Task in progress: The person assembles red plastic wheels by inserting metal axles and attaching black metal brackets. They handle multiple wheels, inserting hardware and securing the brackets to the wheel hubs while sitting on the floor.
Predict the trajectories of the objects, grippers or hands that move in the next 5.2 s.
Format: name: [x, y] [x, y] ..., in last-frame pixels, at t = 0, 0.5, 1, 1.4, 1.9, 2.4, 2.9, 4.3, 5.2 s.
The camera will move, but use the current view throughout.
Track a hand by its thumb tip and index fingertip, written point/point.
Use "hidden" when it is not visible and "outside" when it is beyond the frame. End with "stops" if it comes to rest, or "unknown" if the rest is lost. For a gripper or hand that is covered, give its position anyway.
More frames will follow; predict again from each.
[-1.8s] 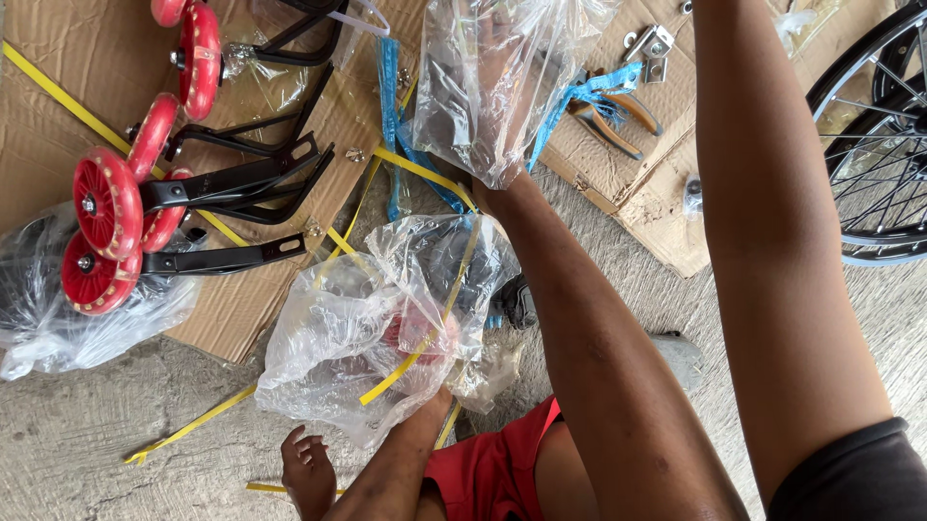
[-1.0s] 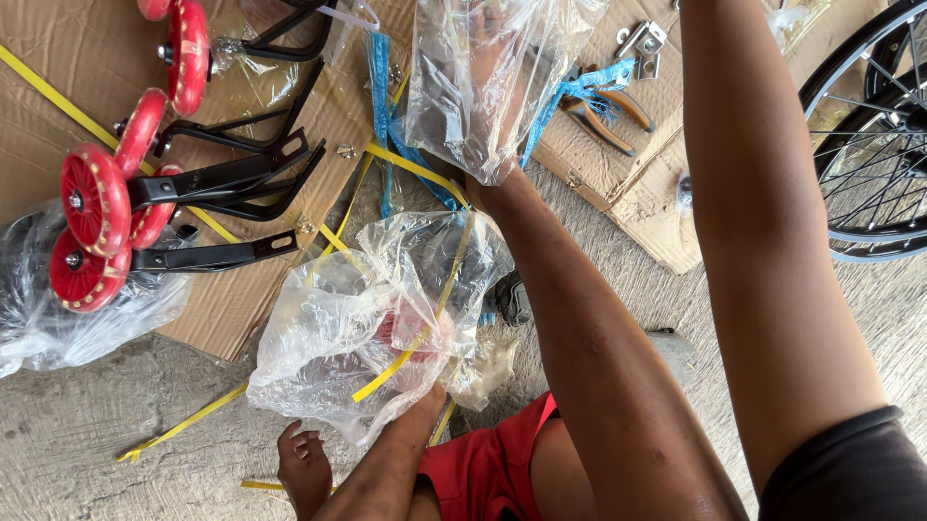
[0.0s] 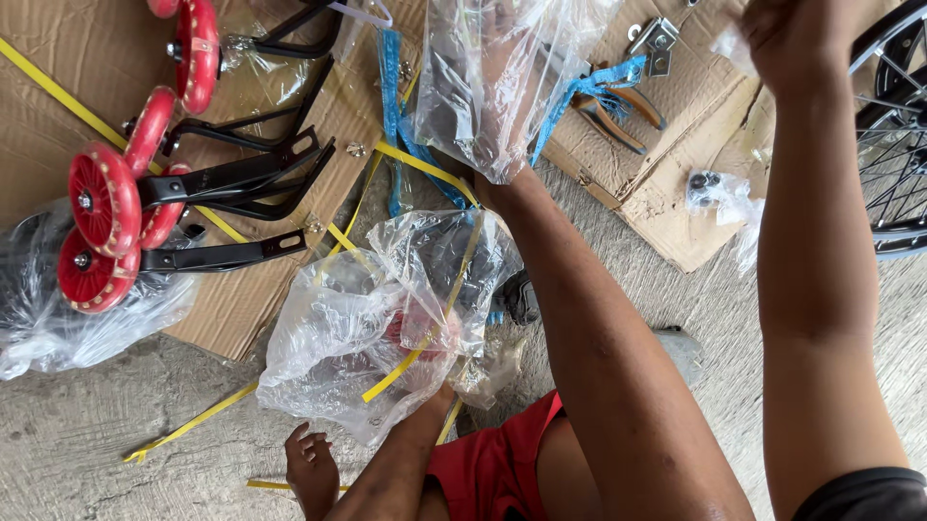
red plastic wheel: [422, 326] [422, 326] [422, 326] [422, 326] [422, 326] [417, 322] [411, 317] outside outside
clear plastic wheel bag: [356, 343] [356, 343] [356, 343] [364, 324] [363, 311] [374, 308] [364, 315] [293, 297] [293, 297]
small clear bag of spacers: [727, 203] [727, 203] [727, 203] [727, 203] [727, 203] [727, 203] [754, 210] [770, 233] [770, 233]
small silver nut: hidden hidden [612, 137] hidden hidden hidden [618, 287] stops
silver axle bolt: hidden hidden [616, 158] hidden hidden hidden [593, 306] hidden hidden
left hand: [319, 429]/[308, 413] [307, 421]/[297, 407] [318, 348]/[306, 334] [360, 372]/[357, 357] [379, 331]/[372, 310] [436, 313]/[426, 286] [445, 329]/[430, 296] outside outside
right hand: [424, 113]/[426, 75] [425, 128]/[424, 99] [399, 169]/[395, 135] [487, 229]/[485, 201] [542, 276]/[540, 256] [589, 280]/[590, 262] [699, 200]/[711, 188] outside outside

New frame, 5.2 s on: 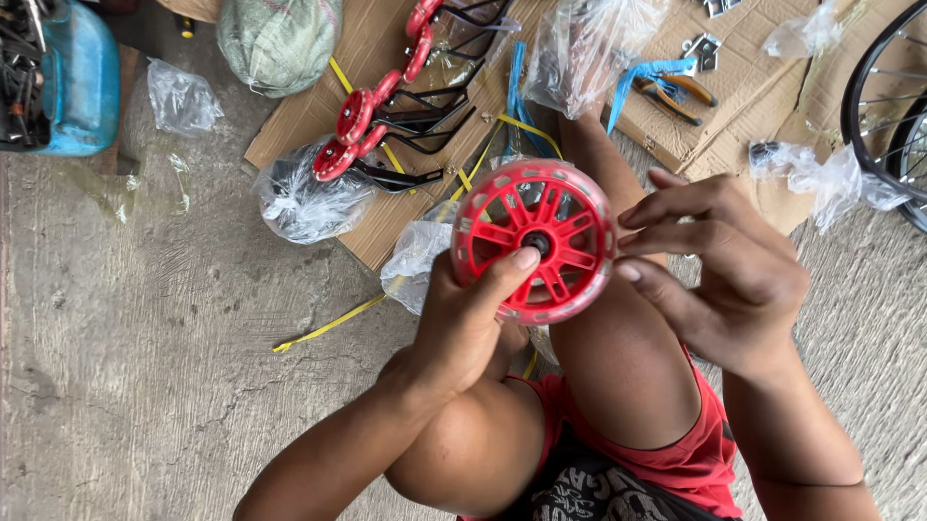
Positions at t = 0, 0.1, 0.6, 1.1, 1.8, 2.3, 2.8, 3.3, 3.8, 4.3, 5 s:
red plastic wheel: [535, 242] [531, 238] [541, 231] [547, 233] [431, 243] [407, 237] [416, 238] [469, 223] [536, 195] [572, 204] [579, 210]
black round spacer: hidden hidden hidden hidden hidden hidden hidden [776, 173] [694, 205] [599, 249] [577, 225]
left hand: [527, 256]/[543, 230] [526, 253]/[538, 227] [540, 245]/[541, 208] [548, 242]/[542, 191] [437, 254]/[432, 209] [415, 243]/[409, 204] [424, 244]/[420, 207] [470, 223]/[461, 182] [511, 192]/[524, 167] [550, 202]/[563, 188] [563, 205]/[576, 189]
right hand: [608, 264]/[621, 239] [607, 261]/[624, 227] [604, 272]/[619, 201] [607, 283]/[634, 207] [738, 182]/[747, 170] [777, 144]/[784, 121] [756, 138]/[773, 128] [771, 166]/[773, 149] [697, 219]/[708, 184] [601, 229]/[595, 202] [582, 245]/[577, 200]

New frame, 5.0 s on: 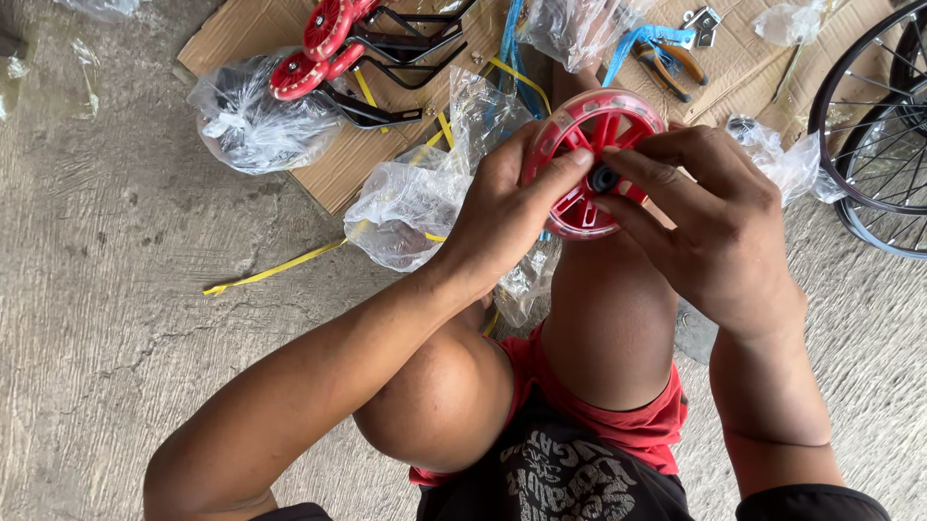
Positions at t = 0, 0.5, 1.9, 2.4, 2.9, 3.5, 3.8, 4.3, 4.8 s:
red plastic wheel: [597, 165] [591, 167] [501, 198] [500, 198] [558, 239] [598, 283] [577, 295] [538, 302] [530, 291]
black round spacer: [603, 178] [596, 178] [496, 213] [495, 213] hidden hidden hidden hidden hidden
black round spacer: hidden hidden hidden hidden [757, 149] [748, 180] [634, 290] [555, 292] [527, 247]
small clear bag of spacers: [786, 159] [786, 159] [782, 172] [798, 180] [813, 189] [798, 153] stops
left hand: [582, 157]/[592, 143] [604, 191]/[593, 135] [507, 220]/[491, 175] [508, 219]/[489, 174] [544, 260]/[553, 198] [581, 342]/[603, 311] [553, 341]/[573, 326] [538, 350]/[531, 330] [543, 325]/[546, 279]
right hand: [600, 201]/[611, 150] [634, 205]/[666, 163] [740, 136]/[731, 125] unknown

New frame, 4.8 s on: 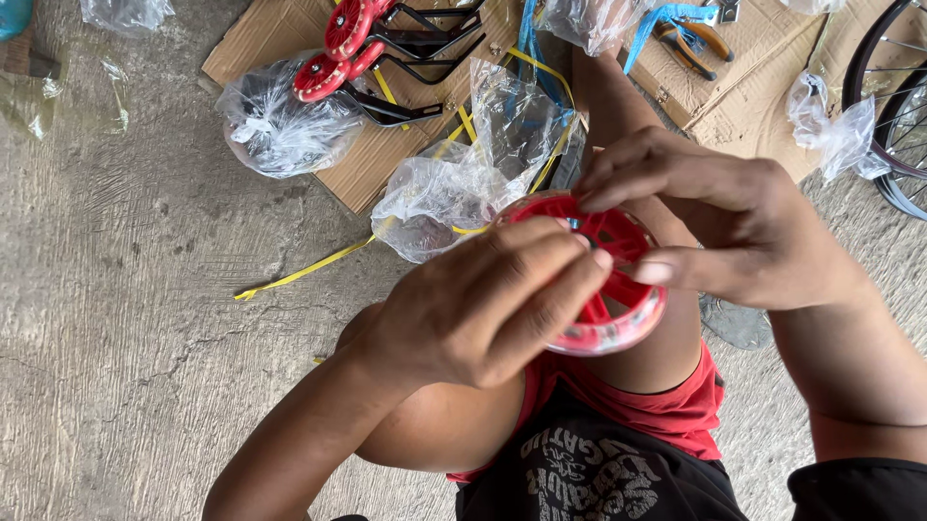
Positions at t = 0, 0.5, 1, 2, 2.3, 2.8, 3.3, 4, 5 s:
red plastic wheel: [579, 272] [570, 262] [578, 263] [547, 230] [523, 215] [528, 210] [517, 206] [485, 177] [527, 201]
left hand: [592, 306]/[598, 257] [555, 269]/[578, 225] [561, 282]/[581, 235] [545, 266]/[526, 192] [519, 234]/[504, 180] [520, 242]/[510, 171] [506, 240]/[490, 182] [494, 199]/[461, 122] [521, 226]/[521, 173]
right hand: [627, 289]/[595, 213] [597, 261]/[596, 205] [599, 261]/[604, 212] [546, 284]/[602, 228] [572, 251]/[592, 189] [570, 262]/[627, 168] [578, 250]/[583, 199] [507, 440]/[487, 310] [560, 252]/[573, 164]

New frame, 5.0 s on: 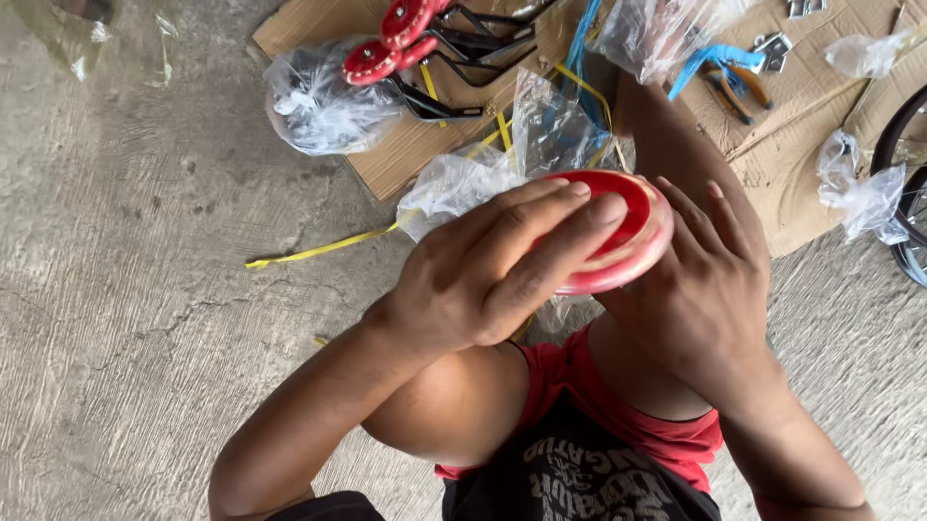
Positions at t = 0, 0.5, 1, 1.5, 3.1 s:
red plastic wheel: [594, 232] [564, 221] [582, 222] [500, 231] [572, 210]
black round spacer: hidden hidden hidden [497, 236] [568, 214]
left hand: [577, 252]/[601, 207] [566, 219]/[581, 169] [567, 233]/[547, 139] [498, 242]/[505, 204] [564, 208]/[565, 182]
right hand: [594, 277]/[624, 197] [592, 271]/[629, 192] [586, 276]/[619, 210] [548, 303]/[575, 228] unknown

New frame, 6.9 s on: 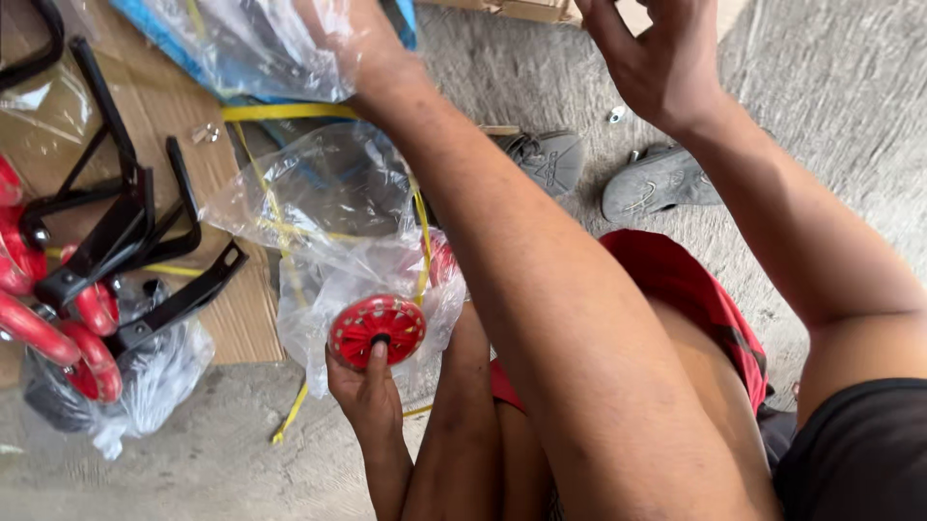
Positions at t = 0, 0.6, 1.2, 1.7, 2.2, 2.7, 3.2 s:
red plastic wheel: [377, 334] [366, 331] [359, 335] [361, 333] [313, 401] [243, 499] outside
black round spacer: [380, 342] [368, 338] [362, 344] [364, 343] [386, 395] [417, 468] outside
gray flip-flop: [666, 184] [719, 172] [707, 239] [714, 225] [774, 145] [826, 92] [826, 92]
left hand: [382, 344]/[347, 318] [370, 342]/[337, 315] [363, 346]/[331, 320] [365, 286]/[317, 248] unknown
right hand: [314, 51]/[330, 21] [622, 179]/[640, 160] [669, 255]/[681, 223] [655, 235]/[679, 181] [766, 160]/[777, 149] [591, 206]/[563, 199] [594, 184]/[578, 179]

